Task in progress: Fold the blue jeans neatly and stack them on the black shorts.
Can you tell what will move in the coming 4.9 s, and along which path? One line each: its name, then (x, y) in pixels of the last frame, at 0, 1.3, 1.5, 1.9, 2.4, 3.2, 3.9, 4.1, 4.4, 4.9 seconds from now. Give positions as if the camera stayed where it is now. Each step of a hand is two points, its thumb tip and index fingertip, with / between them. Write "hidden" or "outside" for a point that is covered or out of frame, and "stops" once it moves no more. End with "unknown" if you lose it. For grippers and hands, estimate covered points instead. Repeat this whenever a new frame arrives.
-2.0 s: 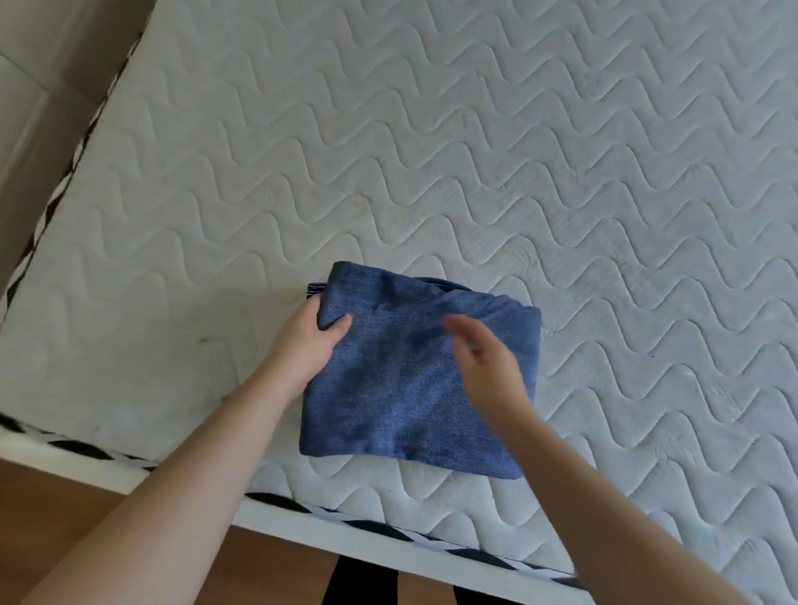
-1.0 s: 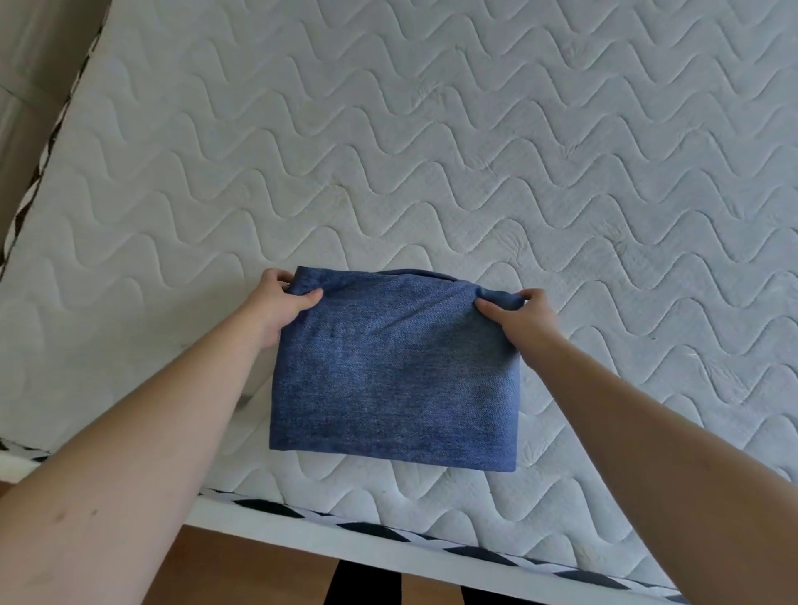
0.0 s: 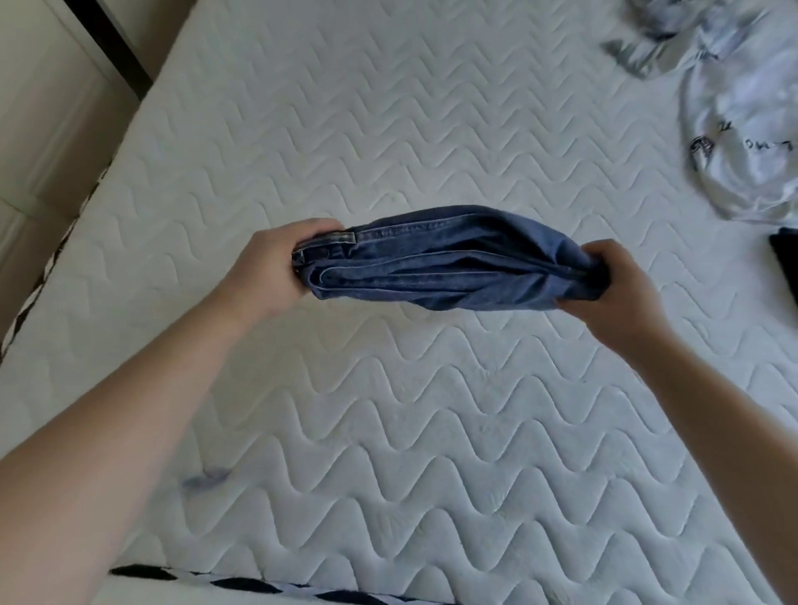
blue jeans: (449, 259) (439, 394) (446, 399) (447, 399) (542, 428) outside hidden hidden hidden hidden
left hand: (327, 269)/(350, 234) (370, 378)/(355, 375) (378, 383)/(365, 373) (383, 377)/(365, 376) (455, 406)/(435, 377) outside unknown
right hand: (558, 298)/(575, 265) (495, 379)/(514, 380) (506, 378)/(522, 375) (520, 383)/(523, 380) (652, 417)/(661, 397) unknown

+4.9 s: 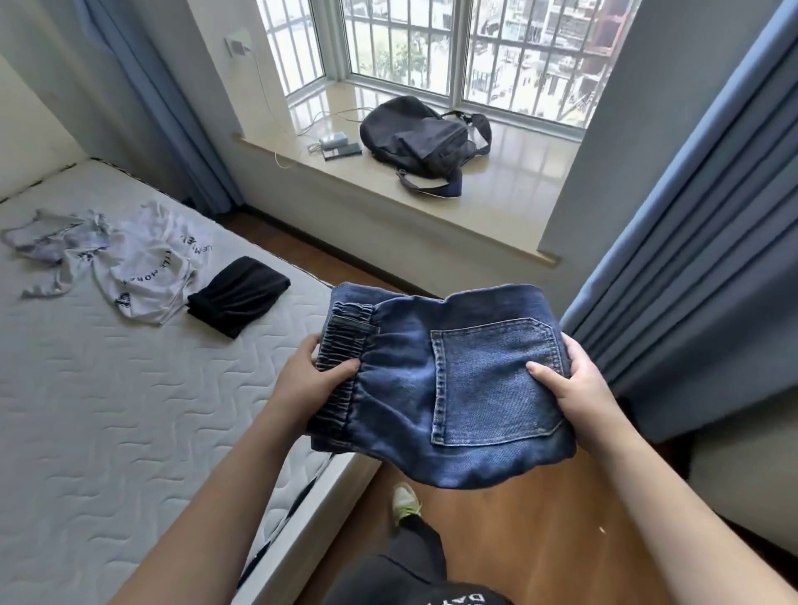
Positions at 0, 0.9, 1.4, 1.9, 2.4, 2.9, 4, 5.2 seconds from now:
blue jeans: (444, 382) (475, 214) (448, 192) (377, 192) (328, 199) (303, 220) (286, 305) (261, 296)
left hand: (357, 363)/(344, 345) (413, 234)/(395, 232) (390, 233)/(375, 227) (333, 232)/(314, 232) (294, 245)/(273, 248) (281, 265)/(262, 275) (267, 349)/(242, 366) (217, 308)/(217, 325)
right hand: (524, 364)/(537, 332) (513, 216)/(514, 201) (472, 189)/(466, 178) (398, 183)/(395, 178) (344, 192)/(341, 192) (320, 220)/(316, 219) (310, 292)/(316, 289) (263, 272)/(261, 268)

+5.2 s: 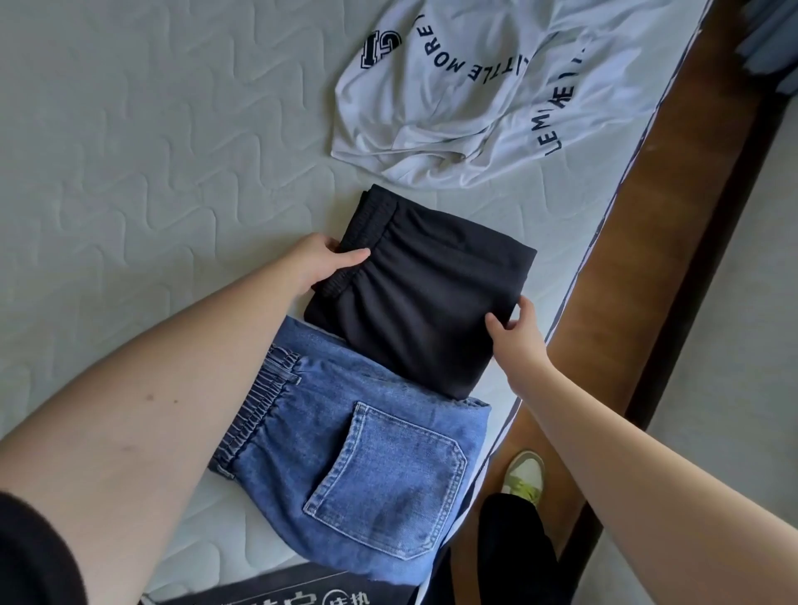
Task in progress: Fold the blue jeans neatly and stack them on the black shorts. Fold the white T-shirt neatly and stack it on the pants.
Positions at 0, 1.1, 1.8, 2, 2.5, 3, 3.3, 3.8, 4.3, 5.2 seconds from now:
blue jeans: (355, 452) (355, 452) (355, 452) (355, 452) (355, 452) (368, 371) (383, 328) (425, 237) (429, 238) (310, 262)
black shorts: (424, 289) (358, 463) (346, 467) (346, 464) (349, 460) (350, 464) (367, 426) (407, 317) (409, 314) (396, 306)
left hand: (371, 254)/(355, 257) (292, 419)/(284, 376) (296, 430)/(283, 375) (308, 389)/(286, 359) (286, 376)/(251, 335) (279, 418)/(277, 383) (297, 377)/(290, 324) (351, 262)/(332, 231) (350, 270)/(308, 244) (412, 490)/(413, 418)
right hand: (492, 313)/(513, 293) (447, 480)/(460, 453) (426, 470)/(445, 453) (444, 426)/(457, 422) (432, 455)/(496, 444) (423, 470)/(458, 451) (439, 432)/(468, 421) (478, 327)/(503, 325) (472, 330)/(502, 336) (555, 541)/(559, 461)

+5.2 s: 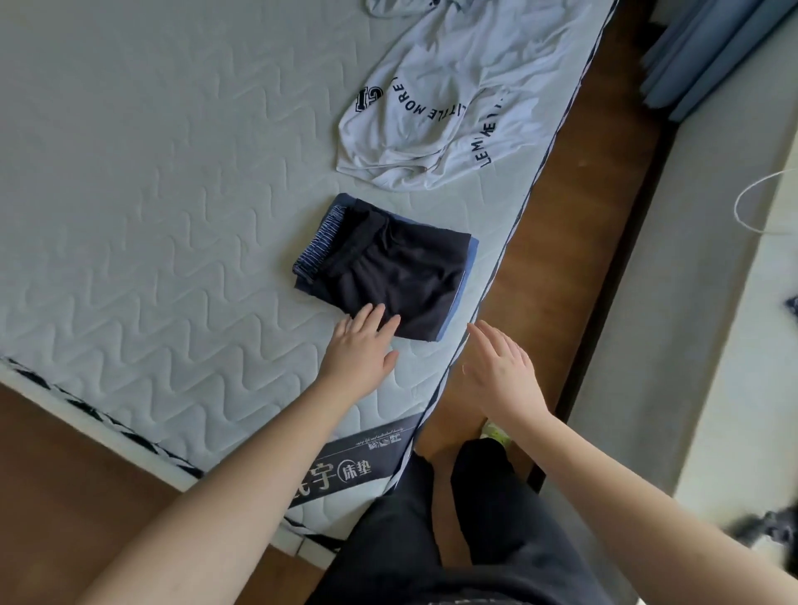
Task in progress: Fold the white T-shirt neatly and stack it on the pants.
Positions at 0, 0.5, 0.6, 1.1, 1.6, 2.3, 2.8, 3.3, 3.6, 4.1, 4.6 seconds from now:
white T-shirt with black lettering: (449, 100) (449, 100) (449, 100) (449, 100) (449, 100) (449, 100) (449, 100) (449, 100) (449, 100) (449, 100) (462, 114)
left hand: (393, 348)/(393, 313) (502, 382)/(505, 302) (528, 377)/(528, 286) (563, 261)/(534, 180) (539, 133)/(516, 75) (560, 10)/outside (506, 58)/(461, 58) (451, 100)/(411, 80) (445, 123)/(397, 111) (439, 158)/(385, 167) (418, 159)/(395, 195)
right hand: (470, 365)/(471, 324) (619, 345)/(608, 298) (658, 330)/(653, 276) (758, 241)/(776, 174) (698, 91)/(716, 33) outside outside outside (467, 38)/(437, 23) (447, 133)/(415, 117) (427, 84)/(423, 95)

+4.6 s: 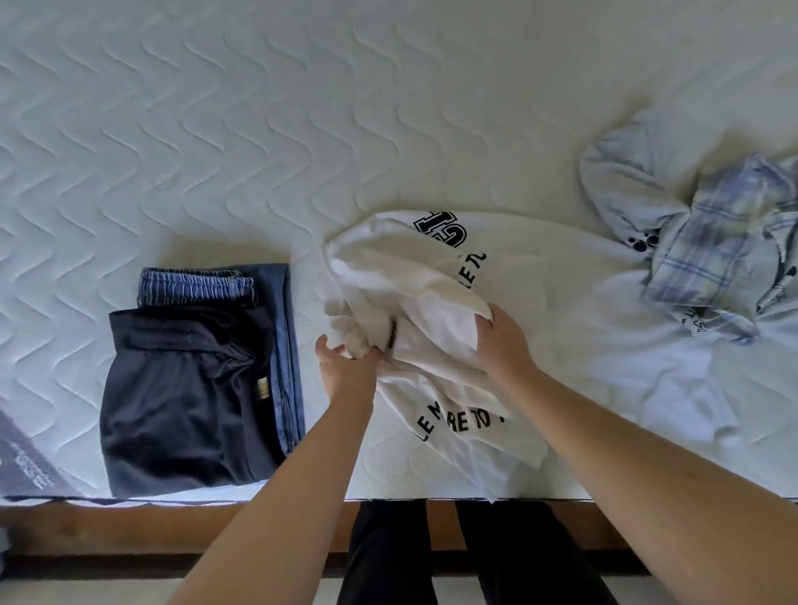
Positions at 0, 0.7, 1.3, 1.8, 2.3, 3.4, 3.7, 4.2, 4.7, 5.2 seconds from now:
white T-shirt with black lettering: (517, 343) (586, 304) (577, 297) (547, 344) (512, 347) (537, 351) (697, 373) outside hidden hidden
left hand: (378, 346)/(326, 335) (334, 205)/(347, 260) unknown
right hand: (480, 313)/(467, 311) outside outside (694, 274)/(642, 202) (578, 350)/(550, 335) outside unknown

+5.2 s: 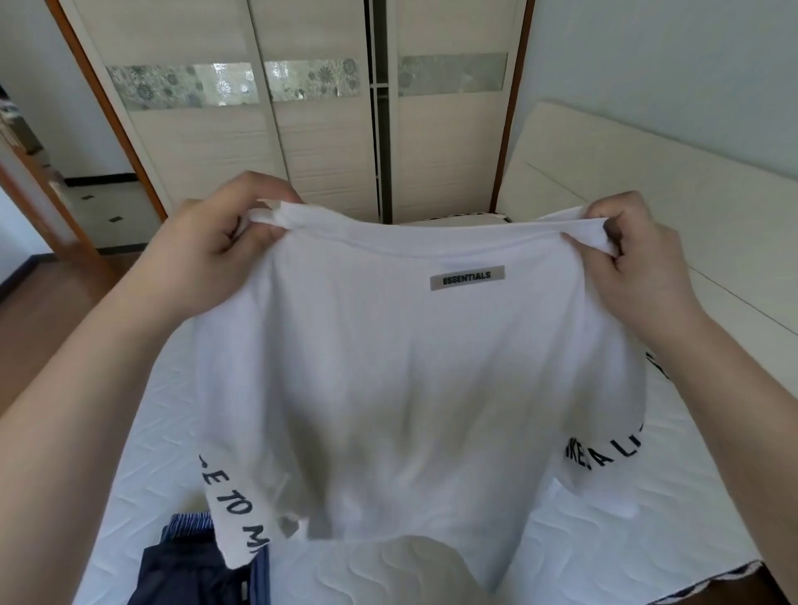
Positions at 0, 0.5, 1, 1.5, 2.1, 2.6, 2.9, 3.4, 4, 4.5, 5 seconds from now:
white T-shirt with black lettering: (418, 387) (436, 438) (408, 439) (401, 410) (404, 434) (401, 434) (399, 439) (399, 448) stops
left hand: (279, 220)/(286, 207) (329, 351)/(347, 344) (317, 361)/(314, 363) (325, 312)/(323, 307) (357, 488)/(341, 488) (364, 547)/(357, 547) (327, 557)/(330, 560) (339, 603)/(317, 561) (321, 577)/(321, 572) (331, 565)/(326, 569) (302, 582)/(322, 555)
right hand: (578, 236)/(586, 224) (469, 342)/(474, 332) (440, 338)/(442, 342) (422, 298)/(416, 292) (459, 452)/(459, 443) (487, 544)/(495, 534) (498, 537)/(504, 537) (494, 550)/(501, 528) (496, 546)/(497, 521) (500, 548)/(504, 537) (493, 552)/(493, 525)

